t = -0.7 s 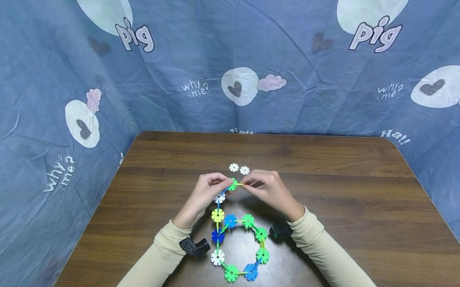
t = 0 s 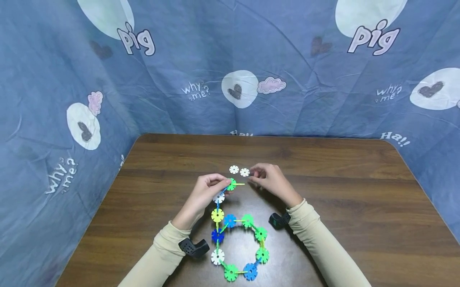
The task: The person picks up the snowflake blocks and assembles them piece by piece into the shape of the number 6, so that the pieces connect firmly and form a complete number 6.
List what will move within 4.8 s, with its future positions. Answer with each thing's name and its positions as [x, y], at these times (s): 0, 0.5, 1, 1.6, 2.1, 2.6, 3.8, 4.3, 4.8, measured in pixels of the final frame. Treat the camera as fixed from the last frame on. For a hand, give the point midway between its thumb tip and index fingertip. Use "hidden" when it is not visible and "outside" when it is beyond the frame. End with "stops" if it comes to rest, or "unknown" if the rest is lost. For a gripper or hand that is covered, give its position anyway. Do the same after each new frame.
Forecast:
white snowflake block: [245, 172] [245, 174] [250, 177] [248, 182] stops
white snowflake block: [234, 170] [234, 170] [234, 170] [234, 170] [234, 170] [234, 170] [234, 170] [237, 174] [257, 179]
right hand: [242, 175] [239, 174] [244, 175] [243, 179] [242, 179] [240, 180] [228, 168] [230, 174] [250, 179]

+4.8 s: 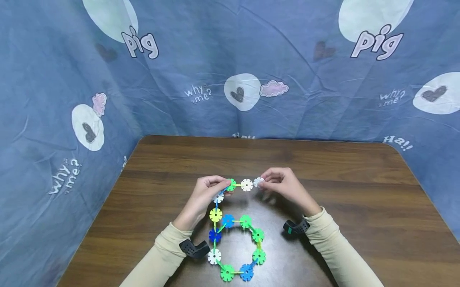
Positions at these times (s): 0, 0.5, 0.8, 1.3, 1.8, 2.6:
right hand: [252, 182] [253, 186] [252, 187] [250, 188] [250, 187] [249, 222]

